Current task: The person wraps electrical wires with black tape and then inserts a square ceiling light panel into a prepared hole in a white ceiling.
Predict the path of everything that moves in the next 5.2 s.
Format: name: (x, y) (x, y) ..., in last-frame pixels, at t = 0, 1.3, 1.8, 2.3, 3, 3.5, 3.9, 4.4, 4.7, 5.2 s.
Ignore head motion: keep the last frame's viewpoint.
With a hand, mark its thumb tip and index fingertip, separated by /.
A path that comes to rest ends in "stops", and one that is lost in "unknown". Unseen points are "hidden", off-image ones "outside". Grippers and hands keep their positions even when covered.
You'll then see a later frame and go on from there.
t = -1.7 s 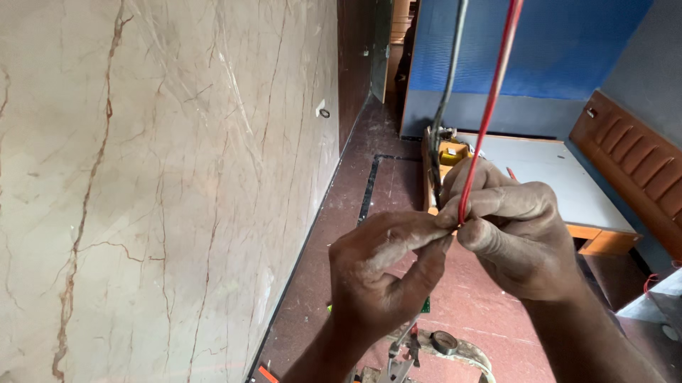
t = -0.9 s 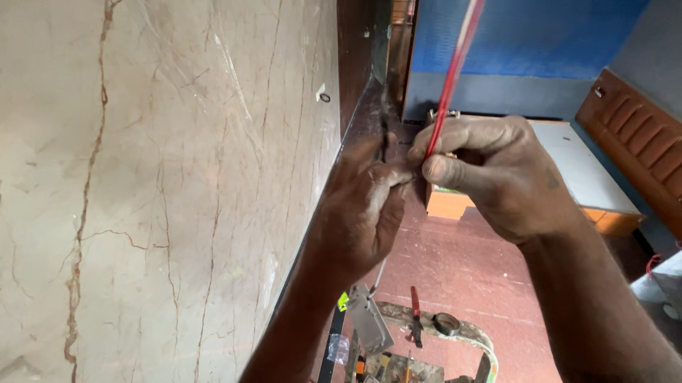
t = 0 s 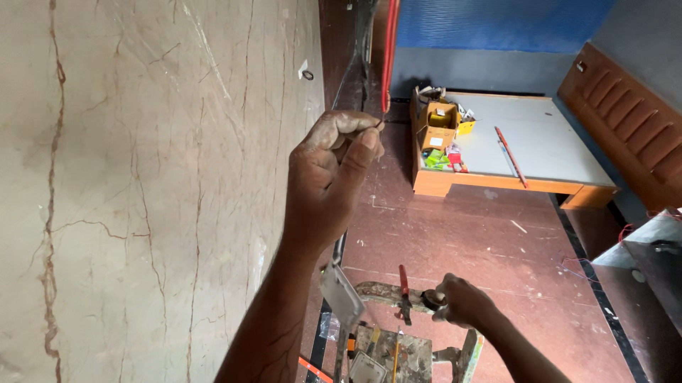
black electrical tape roll: (433, 300) (401, 130) (400, 91) (400, 97) (404, 99) (428, 99) (435, 102) (440, 105) (433, 138) (387, 101)
red electrical wires: (389, 59) (383, 35) (433, 15) (424, 44) (435, 41) (493, 54) (467, 43) (443, 37) (422, 35) (436, 42)
square light panel with cable and driver: (341, 295) (324, 317) (340, 302) (348, 321) (353, 311) (352, 324) (355, 312) (363, 318) (360, 316) (355, 312)
left hand: (372, 134)/(380, 126) (369, 120)/(368, 112) (407, 147)/(402, 136) (390, 140)/(394, 153) (394, 144)/(396, 147) (413, 148)/(419, 147) (420, 150)/(424, 150) (397, 134)/(394, 122) (406, 132)/(399, 118) (401, 138)/(401, 159)
right hand: (428, 318)/(434, 304) (417, 157)/(408, 135) (403, 123)/(410, 103) (429, 128)/(438, 84) (412, 149)/(420, 109) (446, 123)/(470, 124) (452, 145)/(470, 91) (466, 141)/(467, 114) (455, 169)/(442, 150) (432, 93)/(422, 82)

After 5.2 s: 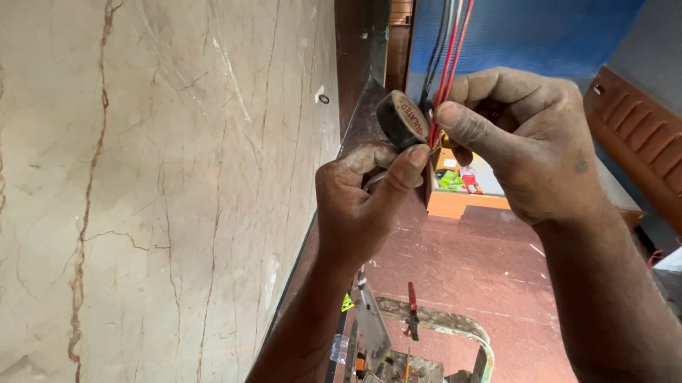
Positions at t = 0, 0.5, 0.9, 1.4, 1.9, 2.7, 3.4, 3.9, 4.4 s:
black electrical tape roll: (404, 119) (431, 104) (442, 153) (395, 104) (418, 110) (446, 133) (451, 115) (460, 159) (408, 128)
red electrical wires: (450, 66) (485, 74) (465, 65) (479, 59) (512, 70) (517, 57) (545, 72) (521, 64) (483, 54)
square light panel with cable and driver: (371, 324) (376, 327) (377, 329) (377, 332) (373, 323) (371, 345) hidden hidden (384, 315)
left hand: (417, 155)/(417, 175) (429, 163)/(419, 161) (406, 143)/(402, 135) (413, 149)/(419, 150) (413, 161)/(419, 159) (456, 175)/(436, 154) (445, 165)/(438, 168) (429, 140)/(417, 142) (443, 168)/(432, 154)
right hand: (446, 113)/(437, 102) (435, 142)/(440, 123) (446, 162)/(447, 166) (460, 110)/(467, 86) (425, 147)/(425, 108) (445, 186)/(466, 114) (452, 162)/(459, 125) (443, 198)/(483, 183) (420, 165)/(454, 73)

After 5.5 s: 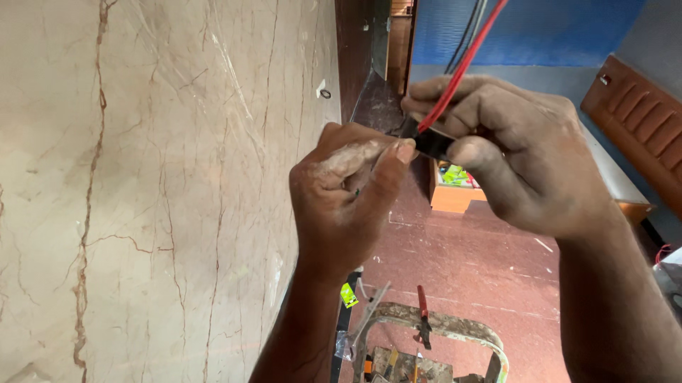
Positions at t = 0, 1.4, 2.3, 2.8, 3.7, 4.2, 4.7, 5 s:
black electrical tape roll: (435, 141) (376, 108) (381, 115) (351, 96) (376, 85) (375, 62) (364, 52) hidden
red electrical wires: (465, 66) (433, 51) (349, 30) (362, 17) (392, 26) outside (348, 20) (336, 32)
square light panel with cable and driver: (368, 314) (362, 338) (355, 313) (360, 328) (351, 277) (369, 305) (348, 286) (340, 290)
left hand: (404, 152)/(405, 156) (374, 156)/(386, 152) (384, 143)/(362, 111) (365, 124)/(365, 136) (357, 78)/(368, 97) (370, 93)/(365, 86) (328, 59)/(342, 102) (334, 71)/(330, 71)
right hand: (451, 152)/(460, 140) (389, 143)/(392, 107) (384, 139)/(378, 105) (313, 124)/(365, 123) (390, 79)/(391, 92) (372, 94)/(377, 81) (351, 66)/outside (335, 79)/(362, 60)

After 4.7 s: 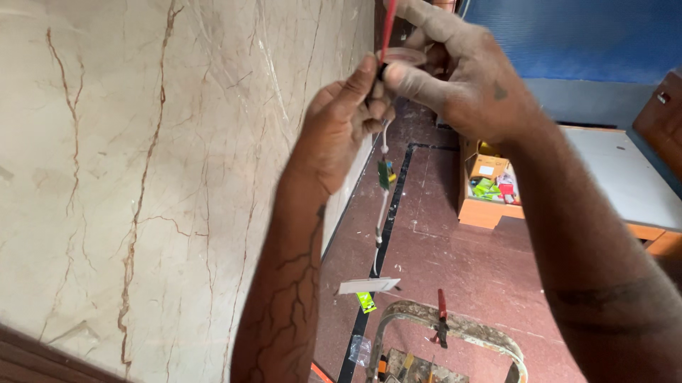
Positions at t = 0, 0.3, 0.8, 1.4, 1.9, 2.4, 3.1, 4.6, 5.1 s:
black electrical tape roll: (401, 59) hidden hidden hidden (462, 329) (471, 332) (471, 332) hidden hidden
red electrical wires: (388, 30) (375, 40) (384, 41) (367, 23) hidden hidden hidden hidden hidden
square light panel with cable and driver: (368, 286) (360, 289) (363, 271) (367, 260) (358, 276) (411, 332) (411, 332) hidden hidden
left hand: (366, 65)/(376, 105) (371, 77)/(367, 76) (368, 65)/(380, 48) (362, 25)/(352, 31) (390, 68)/(369, 92) (374, 194)/(366, 199) outside outside (420, 376)/(416, 361)
right hand: (387, 72)/outside (371, 83)/(398, 67) (377, 71)/(393, 53) (379, 364)/(373, 322) (450, 354)/(452, 323) (463, 365)/(474, 314) outside (489, 381)/(522, 376) (470, 345)/(488, 334)

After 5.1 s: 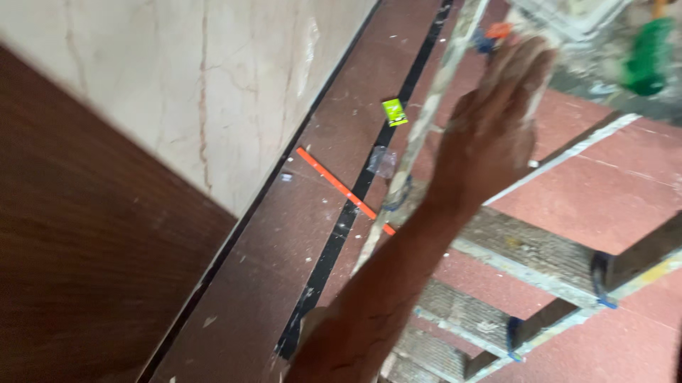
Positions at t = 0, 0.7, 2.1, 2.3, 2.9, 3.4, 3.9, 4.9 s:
long orange spirit level: (345, 191) (345, 191) (345, 191) (343, 200) hidden hidden (400, 239) (400, 239)
grey plastic driver casing: (287, 177) (287, 177) (287, 177) (307, 175) (352, 172) (388, 170) (395, 153) (329, 215)
white plastic casing cover: hidden hidden hidden hidden (490, 244) (463, 247) (377, 193) (352, 287)
left hand: (523, 103)/(543, 45) (339, 257)/(338, 241) (286, 229)/(286, 221) (282, 246)/(280, 236) (354, 211)/(353, 207) (365, 208)/(364, 207) (377, 191)/(374, 195) (349, 278)/(364, 294)

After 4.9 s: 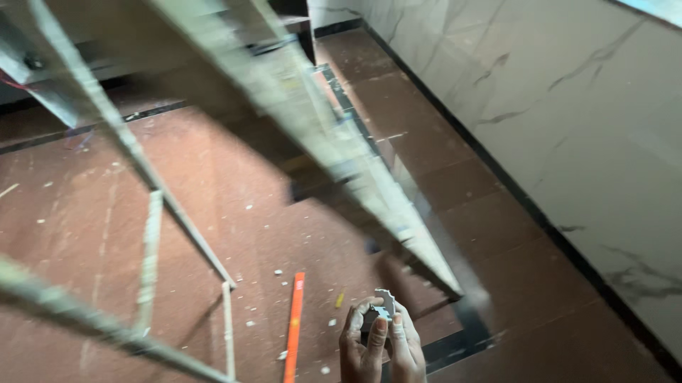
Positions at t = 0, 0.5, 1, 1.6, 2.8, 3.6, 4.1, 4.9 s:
grey plastic driver casing: (374, 317) (403, 243) (343, 198) (42, 30) hidden hidden hidden hidden
white plastic casing cover: (386, 303) (419, 227) (345, 177) (52, 11) hidden hidden hidden hidden
left hand: (379, 320)/(376, 302) (413, 239)/(408, 235) (354, 183)/(343, 184) outside/(61, 18) unknown
right hand: (392, 303)/(375, 285) (430, 234)/(415, 224) (351, 187)/(346, 201) (83, 8)/(62, 59) unknown

